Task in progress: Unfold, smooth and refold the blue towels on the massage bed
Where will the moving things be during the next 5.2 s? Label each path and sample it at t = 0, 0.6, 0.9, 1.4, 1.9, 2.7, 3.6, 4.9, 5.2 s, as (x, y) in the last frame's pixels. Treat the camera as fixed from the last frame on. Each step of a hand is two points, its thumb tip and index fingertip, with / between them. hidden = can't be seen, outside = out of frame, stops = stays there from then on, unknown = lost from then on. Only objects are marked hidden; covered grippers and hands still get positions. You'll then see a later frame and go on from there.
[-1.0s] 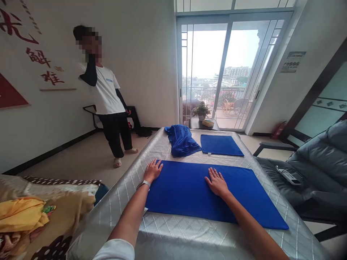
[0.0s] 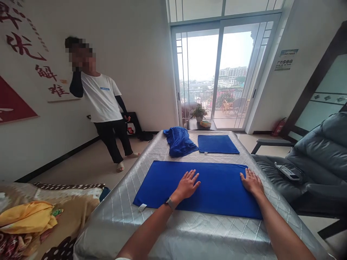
left hand: (199, 182)/(199, 174) (156, 186)/(152, 177) (157, 186)/(153, 177) (156, 186)/(152, 177) (172, 186)/(169, 177) (153, 193)/(146, 183) (154, 192)/(148, 183) (195, 171)/(193, 165) (171, 166)/(169, 161)
right hand: (242, 174)/(247, 169) (243, 174)/(245, 167) (201, 186)/(203, 176) (237, 198)/(242, 187) (248, 199)/(254, 189) (249, 201)/(251, 189) (219, 182)/(223, 173) (245, 182)/(252, 176) (246, 182)/(252, 176)

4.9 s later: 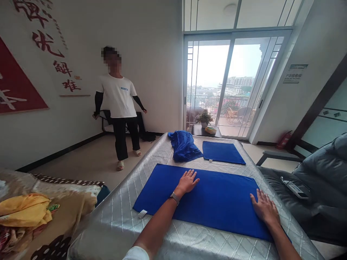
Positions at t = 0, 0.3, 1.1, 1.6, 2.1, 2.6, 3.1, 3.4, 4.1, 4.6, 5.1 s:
left hand: (200, 179)/(197, 172) (174, 172)/(172, 166) (167, 170)/(164, 165) (165, 170)/(162, 165) (164, 170)/(162, 165) (164, 170)/(162, 165) (198, 173)/(194, 168) (200, 176)/(198, 171) (167, 169)/(164, 164) stops
right hand: (252, 197)/(259, 191) (252, 197)/(259, 191) (200, 177)/(202, 171) (240, 182)/(244, 177) (244, 182)/(250, 179) (244, 182)/(250, 178) (244, 182)/(250, 178) (244, 182)/(250, 178) (244, 182)/(250, 178) (205, 177)/(206, 171) (215, 178)/(218, 171)

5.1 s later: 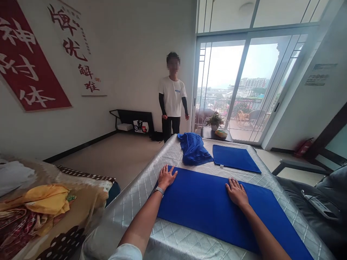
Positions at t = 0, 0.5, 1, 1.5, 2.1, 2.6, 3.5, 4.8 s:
left hand: (176, 171)/(173, 166) (176, 171)/(173, 166) (200, 176)/(196, 170) (195, 177)/(192, 171) (175, 171)/(171, 165) stops
right hand: (227, 185)/(229, 178) (260, 191)/(266, 188) (259, 191)/(265, 188) (259, 191)/(265, 188) (260, 192)/(267, 189) (261, 193)/(268, 190) (259, 191)/(265, 188) (209, 187)/(214, 180)

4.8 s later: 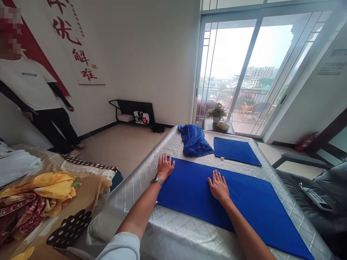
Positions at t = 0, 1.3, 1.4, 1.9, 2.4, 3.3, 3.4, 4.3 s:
left hand: (174, 161)/(172, 156) (173, 173)/(169, 165) (173, 173)/(169, 165) (171, 172)/(167, 165) (221, 203)/(220, 187) (167, 189)/(161, 177) stops
right hand: (209, 179)/(214, 172) (211, 180)/(215, 172) (215, 181)/(218, 174) (271, 204)/(277, 198) (270, 203)/(276, 197) (276, 206)/(276, 198) (269, 205)/(269, 196) (273, 233)/(268, 222)

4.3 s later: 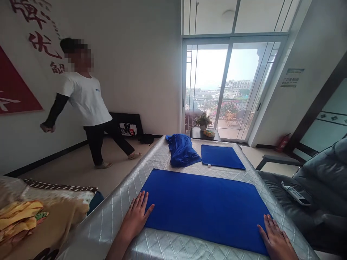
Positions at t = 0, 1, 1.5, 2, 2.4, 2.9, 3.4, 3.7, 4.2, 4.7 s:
left hand: (154, 206)/(148, 192) (144, 208)/(138, 195) (146, 208)/(139, 195) (141, 210)/(142, 195) (178, 202)/(175, 191) (181, 194)/(178, 183) (159, 187)/(154, 178) (158, 186)/(154, 178) (158, 187)/(153, 179) (173, 183)/(167, 175)
right hand: (261, 236)/(256, 225) (266, 241)/(260, 228) (203, 209)/(206, 197) (230, 210)/(232, 198) (259, 216)/(262, 206) (260, 216)/(261, 205) unknown

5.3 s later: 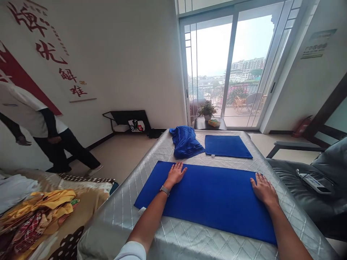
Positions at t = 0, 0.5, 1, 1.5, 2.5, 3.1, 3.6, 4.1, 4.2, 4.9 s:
left hand: (186, 169)/(183, 163) (165, 164)/(161, 160) (165, 164)/(161, 160) (165, 165)/(161, 160) (168, 161)/(164, 156) (209, 175)/(207, 168) (167, 166)/(164, 161) stops
right hand: (252, 179)/(257, 174) (253, 180)/(258, 174) (211, 175)/(213, 168) (198, 173)/(201, 166) (251, 179)/(256, 173) (252, 179)/(257, 173) (253, 179)/(258, 173) (251, 178)/(254, 171) (241, 176)/(242, 169) (227, 177)/(229, 169)

